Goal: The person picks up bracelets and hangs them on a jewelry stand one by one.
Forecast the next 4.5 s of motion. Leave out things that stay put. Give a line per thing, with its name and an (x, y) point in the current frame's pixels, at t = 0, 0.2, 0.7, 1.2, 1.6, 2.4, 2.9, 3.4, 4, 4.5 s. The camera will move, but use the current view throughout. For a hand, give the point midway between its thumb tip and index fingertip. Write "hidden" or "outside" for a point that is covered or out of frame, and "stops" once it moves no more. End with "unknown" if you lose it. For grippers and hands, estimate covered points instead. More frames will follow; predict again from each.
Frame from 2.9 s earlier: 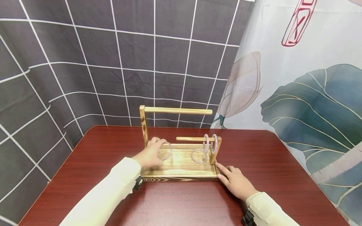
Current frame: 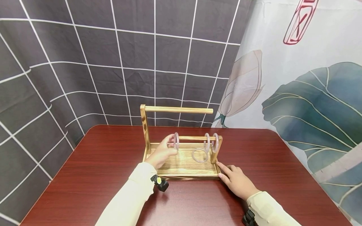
translucent pale lilac bangle: (176, 141) (178, 141) (181, 141) (183, 141) (186, 141) (192, 142) (194, 142) (196, 142) (198, 142) (199, 142)
left hand: (178, 144) (179, 144) (182, 143) (185, 144) (188, 145) (195, 148) (197, 147) (198, 148) (201, 147) (202, 147)

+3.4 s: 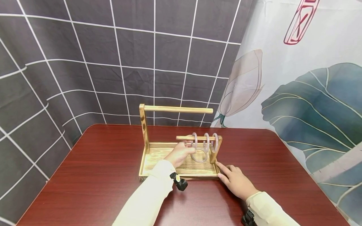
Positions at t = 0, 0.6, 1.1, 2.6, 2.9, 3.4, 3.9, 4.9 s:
left hand: (198, 148) (200, 147) (201, 147) (200, 149) (200, 149) (196, 149) (194, 150) (191, 153)

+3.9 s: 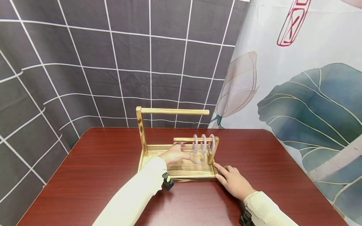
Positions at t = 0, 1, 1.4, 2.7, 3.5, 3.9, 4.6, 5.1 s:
left hand: (191, 152) (189, 154) (190, 153) (191, 155) (197, 158) (200, 159) stops

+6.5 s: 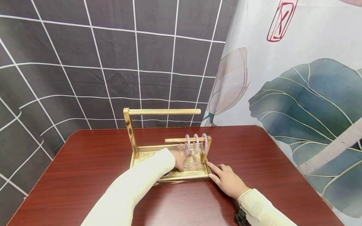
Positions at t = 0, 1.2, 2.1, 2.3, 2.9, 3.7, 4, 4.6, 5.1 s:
translucent pale lilac bangle: (187, 161) (177, 161) (171, 158) (171, 158) (167, 156) (163, 151) (159, 150) (157, 147) (157, 146)
left hand: (188, 163) (178, 163) (172, 158) (172, 159) (169, 156) (163, 153) (161, 153) (158, 149) (159, 148)

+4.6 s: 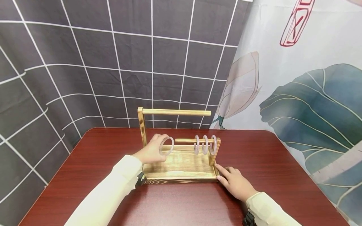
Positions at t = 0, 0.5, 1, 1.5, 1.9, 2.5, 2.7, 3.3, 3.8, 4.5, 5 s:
translucent pale lilac bangle: (167, 146) (167, 145) (170, 144) (174, 143) (176, 142) (180, 142) (182, 143) (185, 143) (187, 143) stops
left hand: (168, 148) (169, 147) (172, 146) (176, 146) (178, 145) (181, 145) (183, 145) (186, 145) (188, 145) stops

